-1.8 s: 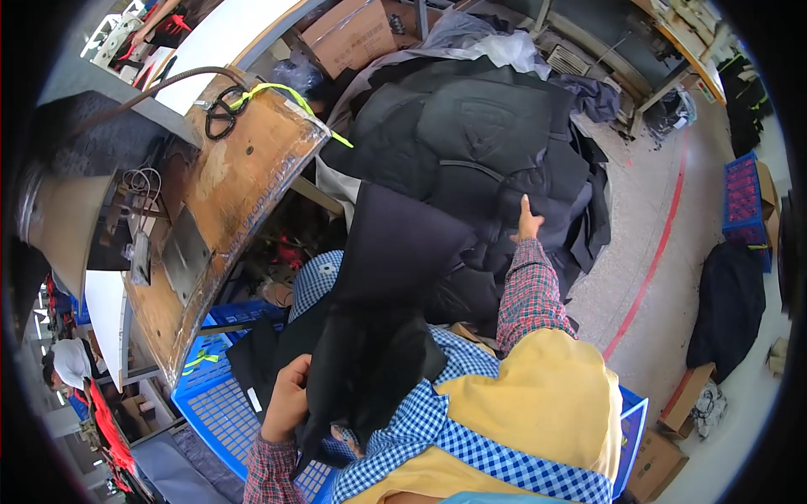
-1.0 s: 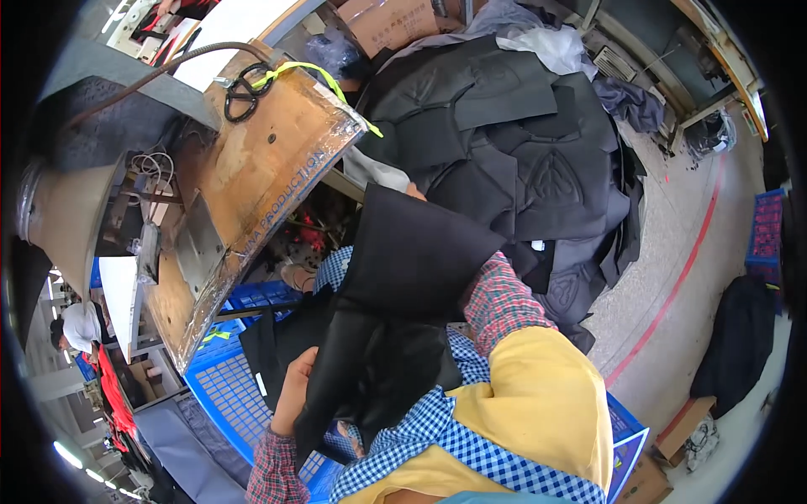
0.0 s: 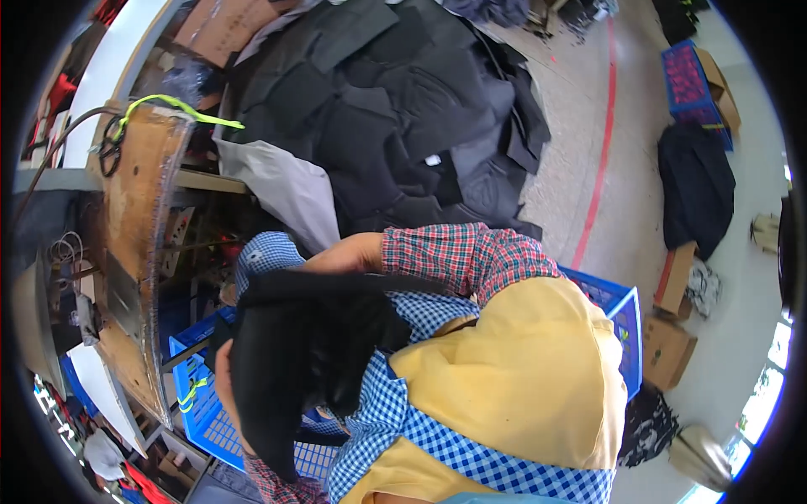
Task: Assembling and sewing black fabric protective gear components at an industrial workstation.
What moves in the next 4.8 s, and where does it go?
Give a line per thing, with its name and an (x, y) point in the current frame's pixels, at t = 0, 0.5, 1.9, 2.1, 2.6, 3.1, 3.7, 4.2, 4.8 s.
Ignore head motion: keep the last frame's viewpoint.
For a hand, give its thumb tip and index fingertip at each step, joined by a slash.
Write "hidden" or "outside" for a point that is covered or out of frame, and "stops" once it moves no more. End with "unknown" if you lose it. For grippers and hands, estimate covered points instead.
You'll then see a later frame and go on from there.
black padded fabric panel: (290, 359) (267, 271) (215, 409) (198, 403) (172, 374) (161, 368) (150, 363) (153, 378) (160, 378)
black padded fabric panel: (359, 309) (346, 143) (258, 292) (214, 290) (166, 252) (154, 247) (152, 238) (178, 158) hidden
left hand: (259, 358)/(238, 336) (305, 273)/(302, 258) (164, 424)/(168, 430) (147, 407)/(158, 418) (123, 356)/(136, 366) (114, 346)/(126, 358) (105, 342)/(111, 351) (109, 372)/(115, 377) (115, 368)/(122, 377)
right hand: (290, 273)/(291, 296) (369, 181)/(333, 196) (136, 339)/(148, 299) (125, 321)/(135, 292) (102, 268)/(114, 245) (87, 265)/(100, 239) (83, 262)/(89, 237) (95, 131)/(104, 119) (145, 153)/(140, 136)

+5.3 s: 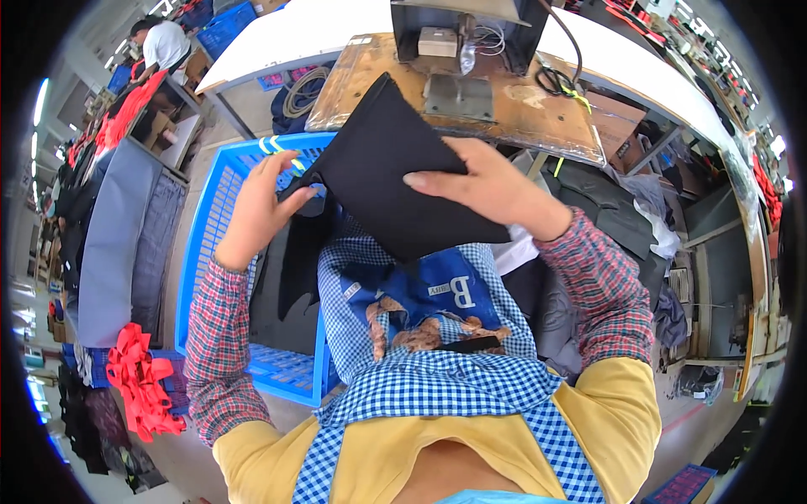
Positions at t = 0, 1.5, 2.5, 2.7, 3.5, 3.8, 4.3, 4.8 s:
black embossed fabric panel with square flap: hidden (403, 309) (367, 202) (371, 207) (407, 168) (407, 167) (405, 168) (370, 192)
black fabric panel with white label: hidden (510, 288) (530, 203) (522, 192) (525, 161) (524, 160) (524, 158) (538, 180)
left hand: (315, 196)/(304, 174) (442, 249)/(452, 225) (428, 142)/(421, 142) (424, 117)/(415, 122) (426, 85)/(420, 90) (424, 81)/(417, 87) (422, 77)/(412, 81) (412, 140)/(407, 144)
right hand: (415, 182)/(407, 171) (493, 251)/(503, 250) (500, 172)/(531, 153) (493, 147)/(524, 133) (483, 98)/(513, 96) (483, 96)/(512, 94) (486, 95)/(509, 91) (525, 129)/(546, 122)

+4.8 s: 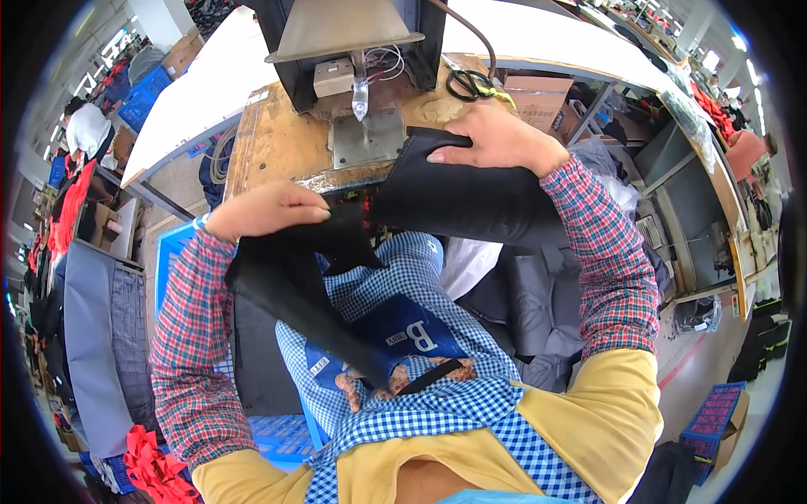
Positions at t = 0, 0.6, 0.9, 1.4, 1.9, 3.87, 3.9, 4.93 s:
black embossed fabric panel with square flap: (296, 277) (256, 322) (215, 361) (218, 391) (254, 259) (430, 224) (431, 220) (418, 211)
black fabric panel with white label: (473, 195) (478, 255) (410, 288) (375, 354) stops
left hand: (321, 211)/(320, 212) (233, 230)/(232, 238) (122, 294)/(125, 283) (179, 305)/(176, 286) (284, 165)/(282, 157) (348, 164)/(345, 174) (349, 160)/(345, 171) (343, 148)/(340, 164)
right hand: (440, 158)/(463, 140) (457, 242)/(464, 229) (397, 316)/(392, 293) (297, 327)/(282, 276) (306, 216)/(308, 197) (572, 149)/(556, 143) (567, 145)/(551, 141) (532, 125)/(518, 127)

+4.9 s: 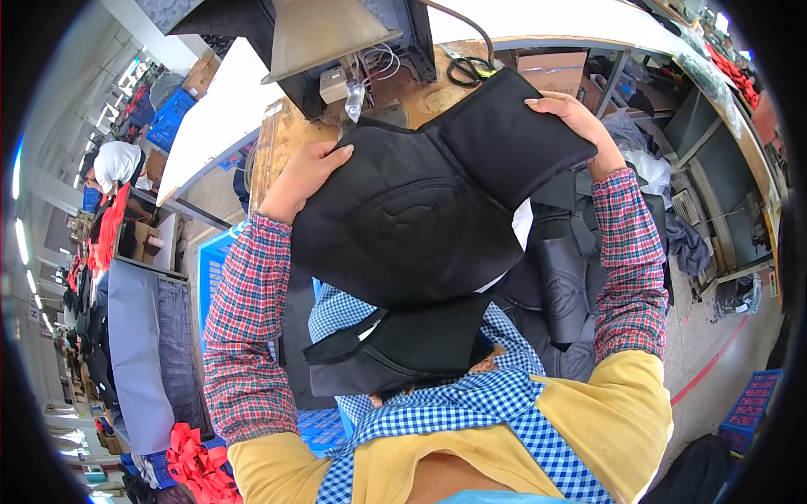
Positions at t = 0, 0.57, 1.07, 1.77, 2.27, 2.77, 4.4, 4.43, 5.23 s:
black embossed fabric panel with square flap: (429, 202) (577, 198) (685, 168) hidden hidden hidden hidden hidden hidden
black fabric panel with white label: (403, 346) (403, 346) (403, 346) (405, 342) (385, 333) (413, 278) (433, 305) stops
black-handled scissors with neon strap: (467, 69) (467, 69) (467, 69) (467, 69) (467, 69) (464, 68) (451, 206) (451, 206) (456, 216)
left hand: (349, 149)/(351, 165) (300, 201)/(291, 174) (352, 301)/(343, 302) (301, 320)/(324, 320) (325, 322)/(316, 294) (366, 228)/(362, 223) (395, 269)/(401, 235) (395, 269)/(401, 235) (394, 277)/(402, 241)
right hand: (534, 103)/(522, 107) (718, 185)/(706, 169) (725, 227)/(716, 214) (558, 197)/(559, 185) (356, 324)/(356, 312) (455, 92)/(457, 86) (475, 218)/(433, 192) (475, 218)/(433, 192) (473, 230)/(448, 202)

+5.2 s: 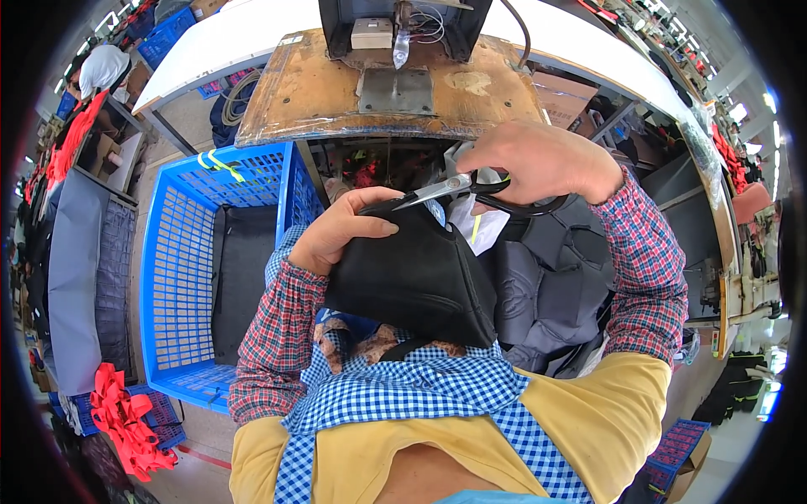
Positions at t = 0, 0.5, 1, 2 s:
right hand: (486, 202)/(469, 170) (481, 204)/(471, 174) (480, 205)/(463, 168) (460, 214)/(451, 179)

